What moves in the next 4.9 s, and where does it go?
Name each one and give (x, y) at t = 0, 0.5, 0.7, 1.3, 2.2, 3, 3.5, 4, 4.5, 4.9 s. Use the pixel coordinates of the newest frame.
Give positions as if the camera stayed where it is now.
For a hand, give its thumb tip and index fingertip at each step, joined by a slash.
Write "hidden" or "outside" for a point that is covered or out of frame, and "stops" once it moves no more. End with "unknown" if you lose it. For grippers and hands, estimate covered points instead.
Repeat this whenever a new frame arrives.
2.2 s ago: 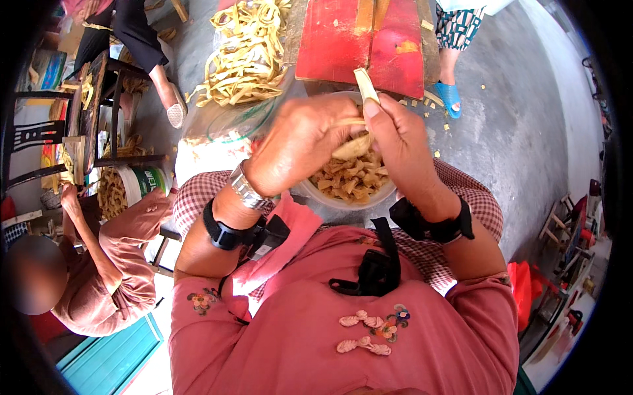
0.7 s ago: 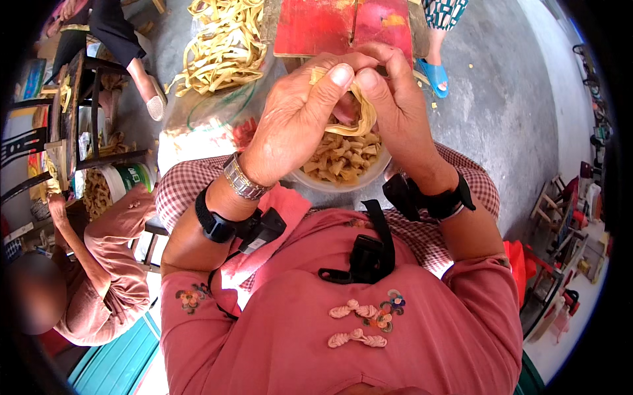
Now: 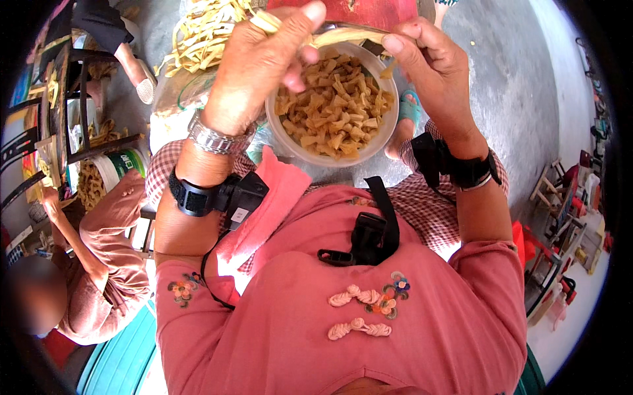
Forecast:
pale yellow tofu skin strip: (338, 37) (307, 45) (332, 47) outside (362, 47) (354, 75) (364, 49) (368, 74) (344, 47) (363, 68)
left hand: (311, 10)/(322, 31) (346, 44)/(340, 46) (301, 15)/(299, 17) outside (357, 58)/(363, 83) (338, 61)/(342, 46) (363, 55)/(379, 17) (365, 39)/(388, 41) outside/(363, 18) (347, 41)/(356, 50)
right hand: (390, 39)/(388, 48) (347, 75)/(344, 85) (368, 72)/(373, 87) outside (312, 146)/(315, 134) (362, 49)/(355, 71) (394, 47)/(375, 45) (395, 41)/(373, 36) (377, 70)/(388, 63) (372, 82)/(386, 72)

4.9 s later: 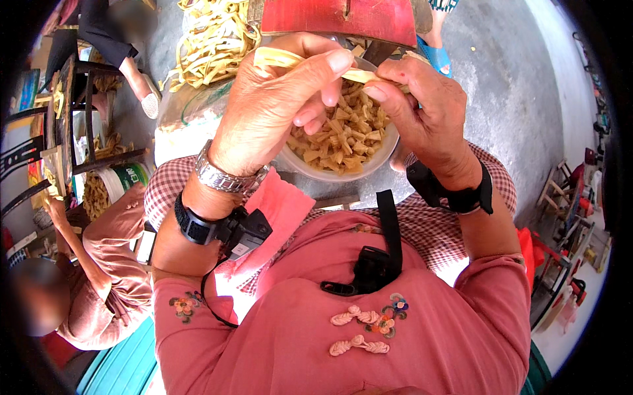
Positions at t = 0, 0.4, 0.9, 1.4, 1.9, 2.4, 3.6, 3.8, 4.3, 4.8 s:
pale yellow tofu skin strip: (356, 75) (346, 64) (361, 87) (343, 116) (354, 81) (354, 69) (338, 59) (327, 58) (344, 69) (348, 75)
left hand: (337, 47)/(349, 57) (290, 47)/(300, 37) (274, 84)/(327, 82) (337, 99)/(356, 129) (347, 89)/(372, 77) (354, 71)/(343, 70) (339, 59)/(342, 61) (336, 56)/(340, 54) (342, 85)/(352, 75) (350, 83)/(340, 63)
right hand: (367, 90)/(381, 79) (396, 91)/(409, 88) (392, 102)/(404, 90) (386, 105)/(373, 82) (363, 80)/(339, 49) (348, 87)/(340, 94) (352, 68)/(358, 63) (349, 75)/(349, 61) (351, 82)/(357, 63) (351, 72)/(359, 66)

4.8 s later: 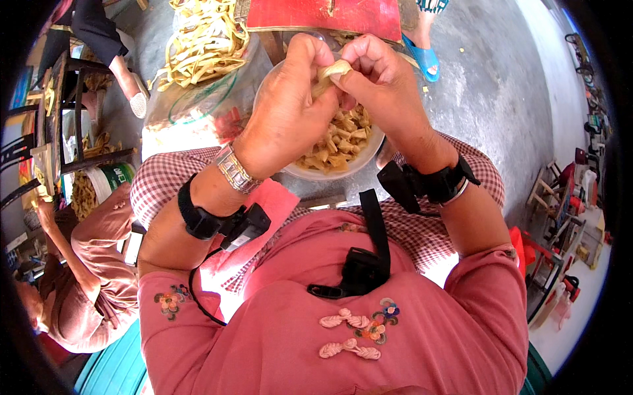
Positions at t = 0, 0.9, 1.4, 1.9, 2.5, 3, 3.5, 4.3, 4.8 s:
pale yellow tofu skin strip: (332, 73) (334, 88) (350, 80) (352, 69) (346, 81) (347, 88) (354, 80) (371, 72) (376, 64)
left hand: (334, 80)/(325, 61) (325, 86)/(332, 68) (350, 88)/(361, 70) (337, 70)/(353, 57) (334, 73)/(336, 68) (331, 71)/(338, 74) (328, 70)/(338, 58) (348, 76)/(355, 51) (350, 78)/(358, 56)
right hand: (335, 70)/(343, 64) (349, 69)/(337, 72) (362, 61)/(354, 71) (390, 38)/(376, 47) (358, 64)/(351, 72) (360, 65)/(358, 99) (368, 58)/(348, 89) (387, 46)/(378, 63) (374, 40)/(368, 68)

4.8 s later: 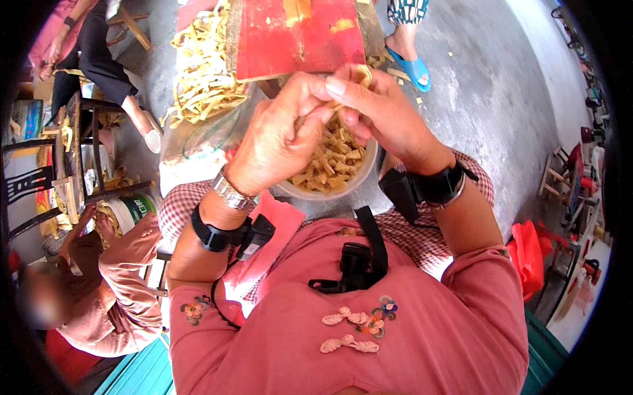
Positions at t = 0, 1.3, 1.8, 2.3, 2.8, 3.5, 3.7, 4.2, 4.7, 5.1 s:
pale yellow tofu skin strip: (341, 99) (323, 75) hidden hidden hidden hidden hidden hidden hidden hidden
pale yellow tofu skin strip: hidden hidden hidden hidden (236, 105) (185, 103) (166, 91) (263, 134) (312, 65) (318, 50)
left hand: (323, 113)/(326, 95) (291, 54)/(293, 54) (184, 71)/(192, 78) (248, 116)/(248, 113) (239, 112)/(235, 114) (150, 98)/(155, 94) (120, 86)/(134, 72) (240, 81)/(270, 60) (279, 34)/(296, 28) (284, 37)/(300, 44)
right hand: (334, 80)/(336, 103) (316, 62)/(346, 69) (330, 62)/(351, 66) (353, 61)/(362, 65) (357, 70)/(366, 70) (295, 135)/(309, 129) (296, 138)/(309, 132) (309, 99)/(297, 109) (297, 124)/(288, 122) (283, 115)/(275, 86)

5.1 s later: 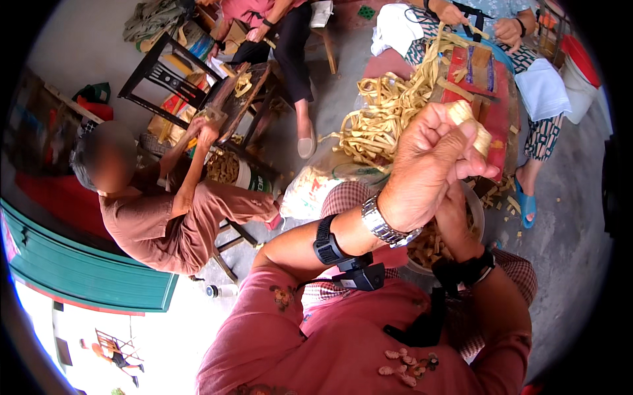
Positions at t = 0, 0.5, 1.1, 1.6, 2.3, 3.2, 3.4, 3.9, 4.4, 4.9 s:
pale yellow tofu skin strip: (475, 133) (400, 164) (448, 180) (436, 186) (463, 184) (451, 205) (428, 197) (486, 199) (479, 203) (463, 173)
left hand: (463, 119)/(468, 127) (374, 74)/(381, 75) (443, 161)/(447, 175) (450, 172)/(455, 168) (444, 194)/(449, 197) (437, 192)/(449, 216) (428, 169)/(439, 182) (482, 189)/(464, 204) (480, 198)/(483, 183) (467, 174)/(471, 159)
right hand: (432, 177)/(435, 155) (408, 222)/(406, 228) (434, 198)/(434, 183) (415, 233)/(413, 221) (489, 164)/(475, 164) (479, 179)/(467, 200) (452, 195)/(443, 217) (506, 166)/(487, 175) (501, 160)/(465, 179) (475, 177)/(474, 177)

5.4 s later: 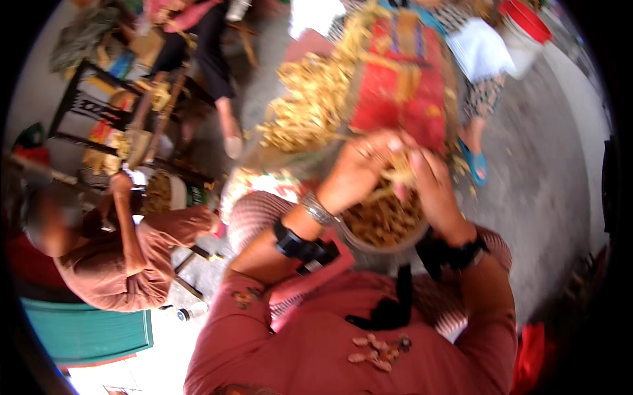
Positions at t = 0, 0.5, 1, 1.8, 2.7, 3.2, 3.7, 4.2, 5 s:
pale yellow tofu skin strip: (399, 170) (397, 167) (394, 159) (389, 152) (409, 155) (391, 173) (425, 181) (396, 170) (404, 165)
left hand: (396, 145)/(411, 146) (400, 143)/(406, 138) (360, 113)/(400, 126) (394, 137)/(398, 140) (375, 96)/(371, 101) (391, 153)/(404, 167) (417, 193)/(408, 202) (404, 157)/(401, 149) (408, 146)/(418, 146)
right hand: (416, 153)/(399, 159) (412, 147)/(401, 158) (413, 164)/(419, 172) (401, 166)/(398, 165) (432, 119)/(436, 126) (369, 207)/(376, 202) (433, 142)/(420, 160) (412, 157)/(407, 157) (415, 152)/(411, 144)

